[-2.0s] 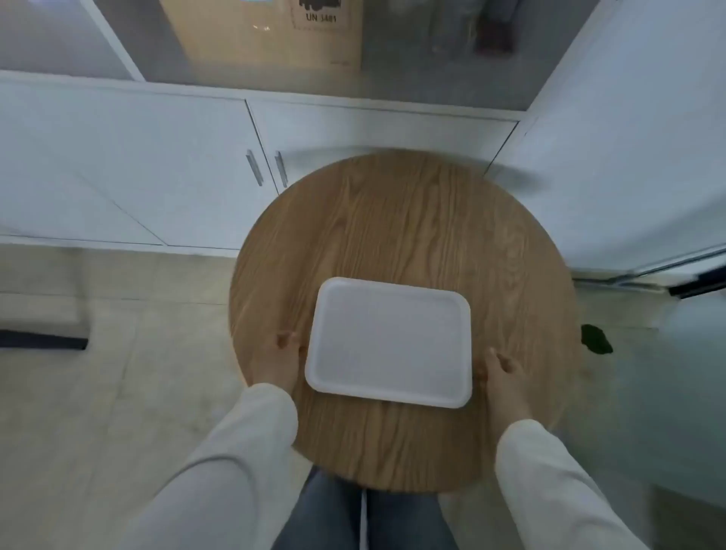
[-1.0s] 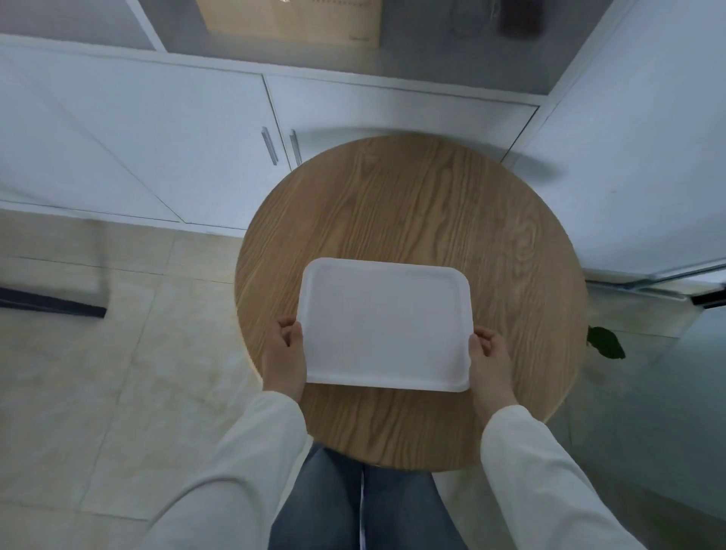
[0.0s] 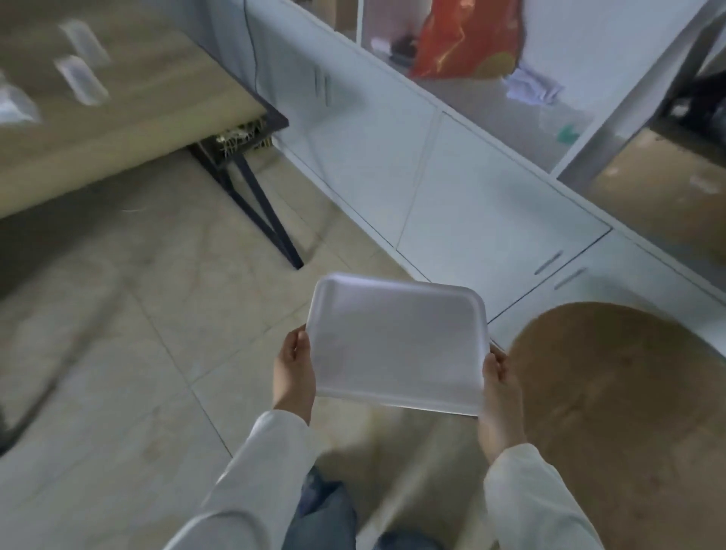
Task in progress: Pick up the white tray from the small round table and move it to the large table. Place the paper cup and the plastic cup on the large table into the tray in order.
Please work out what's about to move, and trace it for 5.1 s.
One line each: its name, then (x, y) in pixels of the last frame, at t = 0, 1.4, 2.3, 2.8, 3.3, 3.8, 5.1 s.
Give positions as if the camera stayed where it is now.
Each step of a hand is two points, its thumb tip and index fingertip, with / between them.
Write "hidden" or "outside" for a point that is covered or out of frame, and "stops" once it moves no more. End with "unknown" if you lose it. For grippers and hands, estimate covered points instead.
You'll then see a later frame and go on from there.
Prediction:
white tray: (397, 344) outside outside outside outside outside outside
left hand: (301, 332)/(319, 325) outside outside outside outside outside outside
right hand: (486, 354)/(471, 344) (64, 121)/(68, 127) outside outside outside outside outside

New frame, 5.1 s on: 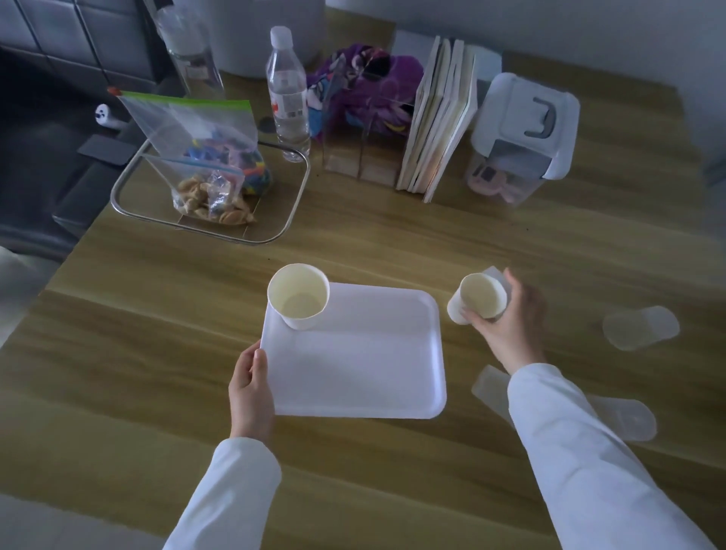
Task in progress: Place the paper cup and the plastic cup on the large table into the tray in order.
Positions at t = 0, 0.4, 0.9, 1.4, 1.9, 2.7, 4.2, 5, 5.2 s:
white tray: (354, 352) (356, 348) (376, 354) (379, 363) (386, 365) (374, 324) (385, 358) (387, 348) (389, 350)
white paper cup: (299, 297) (301, 294) (331, 295) (344, 309) (352, 306) (319, 281) (336, 302) (328, 296) (331, 296)
white paper cup: (478, 299) (476, 300) (449, 246) (350, 286) (354, 293) (316, 269) (336, 287) (325, 281) (328, 281)
clear plastic cup: (497, 278) (497, 278) (497, 278) (497, 278) (497, 278) (496, 293) (401, 300) (389, 296) (392, 297)
left hand: (259, 349)/(271, 338) (263, 344)/(275, 335) (284, 344)/(296, 333) (294, 348)/(308, 337) (299, 345)/(313, 335) (291, 320)/(301, 314) (289, 352)/(304, 341) (295, 344)/(307, 334) (302, 341)/(313, 332)
right hand: (460, 312)/(505, 270) (462, 314)/(497, 272) (435, 268)/(497, 195) (333, 313)/(369, 235) (344, 317)/(380, 240) (485, 311)/(521, 287) (382, 324)/(413, 248) (522, 402)/(554, 363) (505, 426)/(544, 375)

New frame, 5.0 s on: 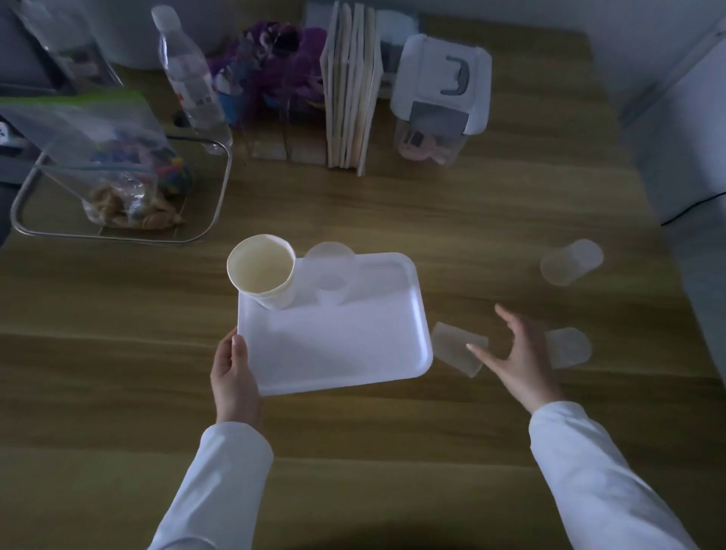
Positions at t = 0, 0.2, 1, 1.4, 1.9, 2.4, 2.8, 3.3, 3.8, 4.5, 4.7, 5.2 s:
white tray: (335, 323) (336, 324) (343, 329) (357, 344) (358, 353) (388, 348) (442, 342) (447, 330) (442, 309) (464, 304) (463, 310) (461, 320)
white paper cup: (268, 282) (271, 282) (279, 284) (304, 294) (310, 300) (335, 296) (379, 300) (383, 296) (378, 274) (402, 266) (400, 269) (396, 277)
white paper cup: (263, 269) (268, 268) (276, 272) (303, 282) (309, 285) (334, 283) (375, 288) (377, 283) (373, 263) (397, 254) (394, 257) (392, 264)
clear plastic cup: (330, 272) (335, 273) (343, 277) (362, 291) (371, 304) (399, 306) (451, 302) (453, 287) (443, 265) (471, 262) (469, 265) (471, 275)
clear plastic cup: (458, 348) (458, 348) (481, 303) (424, 263) (369, 298) (400, 294) (438, 288) (432, 275) (427, 257) (456, 252) (456, 255) (458, 263)
clear plastic cup: (572, 262) (572, 262) (572, 262) (572, 262) (572, 262) (572, 262) (572, 262) (570, 262) (556, 264) (565, 231) (570, 230) (528, 253)
left hand: (237, 336)/(250, 324) (244, 332)/(256, 320) (249, 335)/(264, 324) (262, 343)/(274, 333) (264, 351)/(277, 339) (293, 345)/(306, 336) (357, 353)/(370, 345) (370, 351)/(388, 343) (372, 325)/(374, 314) (386, 316)/(396, 305) (382, 322)/(391, 312) (375, 332)/(388, 321)
right hand: (468, 348)/(493, 306) (457, 374)/(488, 320) (467, 317)/(501, 264) (409, 288)/(453, 201) (358, 327)/(382, 231) (503, 330)/(542, 266) (560, 354)/(572, 300) (579, 271)/(598, 231) (568, 269)/(572, 235) (620, 227)/(578, 240) (610, 232)/(566, 240) (526, 286)/(545, 247)

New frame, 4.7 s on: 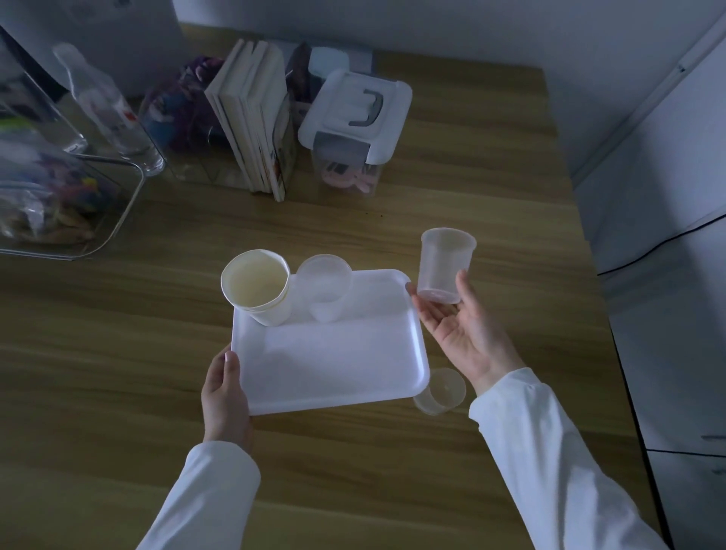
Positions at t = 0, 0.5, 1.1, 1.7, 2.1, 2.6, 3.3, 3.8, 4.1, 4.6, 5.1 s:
white tray: (330, 341) (318, 352) (315, 355) (301, 350) (305, 352) (309, 354) (314, 360) (321, 363) (323, 362) (317, 369) (289, 410)
white paper cup: (262, 296) (250, 303) (245, 305) (231, 301) (233, 303) (240, 305) (248, 308) (258, 311) (261, 310) (249, 317) (204, 368)
white paper cup: (256, 284) (245, 290) (241, 292) (227, 288) (229, 290) (235, 292) (245, 295) (256, 298) (259, 297) (246, 303) (195, 351)
clear plastic cup: (324, 296) (316, 305) (314, 307) (299, 302) (302, 305) (307, 308) (315, 312) (324, 316) (327, 315) (317, 320) (280, 353)
clear plastic cup: (324, 285) (316, 293) (313, 295) (298, 291) (302, 293) (307, 296) (315, 300) (325, 304) (327, 303) (318, 307) (278, 340)
clear plastic cup: (445, 265) (403, 286) (388, 302) (370, 293) (372, 295) (377, 299) (384, 305) (391, 320) (399, 315) (393, 317) (361, 328)
clear plastic cup: (440, 391) (440, 391) (436, 392) (432, 392) (449, 345) (468, 315) (457, 298) (400, 296) (400, 306) (391, 311) (356, 332)
left hand: (231, 349)/(247, 339) (216, 358)/(234, 349) (209, 359)/(226, 349) (199, 356)/(215, 345) (201, 358)/(214, 346) (206, 360)/(218, 347) (213, 362)/(231, 351) (222, 365)/(237, 356) (225, 364)/(240, 355) (215, 370)/(231, 361) (163, 449)/(181, 422)
right hand: (456, 270)/(425, 275) (371, 321)/(405, 281) (360, 336)/(392, 286) (420, 403)/(436, 356) (452, 343)/(463, 344) (496, 318)/(449, 310) (437, 323)/(451, 281) (381, 331)/(414, 282) (381, 347)/(423, 274) (419, 373)/(401, 375) (393, 388)/(375, 392)

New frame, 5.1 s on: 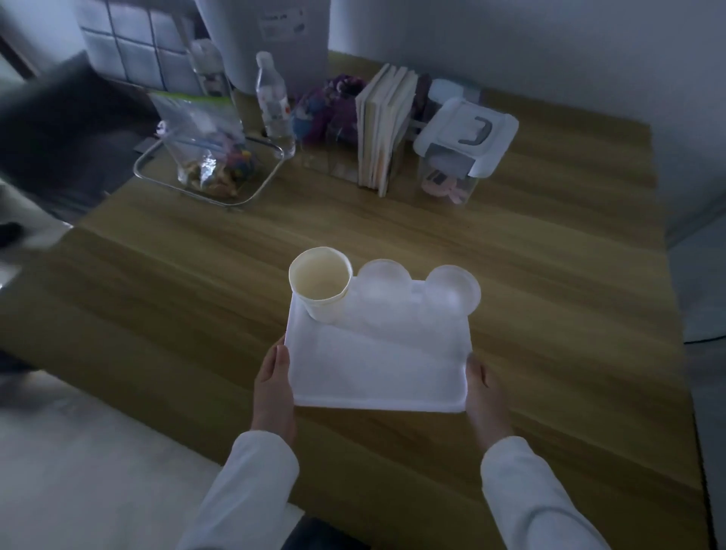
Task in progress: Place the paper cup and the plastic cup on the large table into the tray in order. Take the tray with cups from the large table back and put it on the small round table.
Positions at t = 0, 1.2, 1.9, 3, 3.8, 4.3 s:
white tray: (378, 346) outside hidden hidden hidden hidden
white paper cup: (323, 294) outside hidden hidden hidden hidden
white paper cup: (321, 279) outside hidden hidden hidden hidden
clear plastic cup: (381, 299) outside hidden hidden hidden hidden
clear plastic cup: (382, 288) outside hidden hidden hidden hidden
clear plastic cup: (446, 303) outside hidden hidden hidden hidden
clear plastic cup: (450, 294) outside hidden hidden hidden hidden
left hand: (283, 344)/(294, 332) outside unknown
right hand: (469, 351)/(448, 357) outside unknown

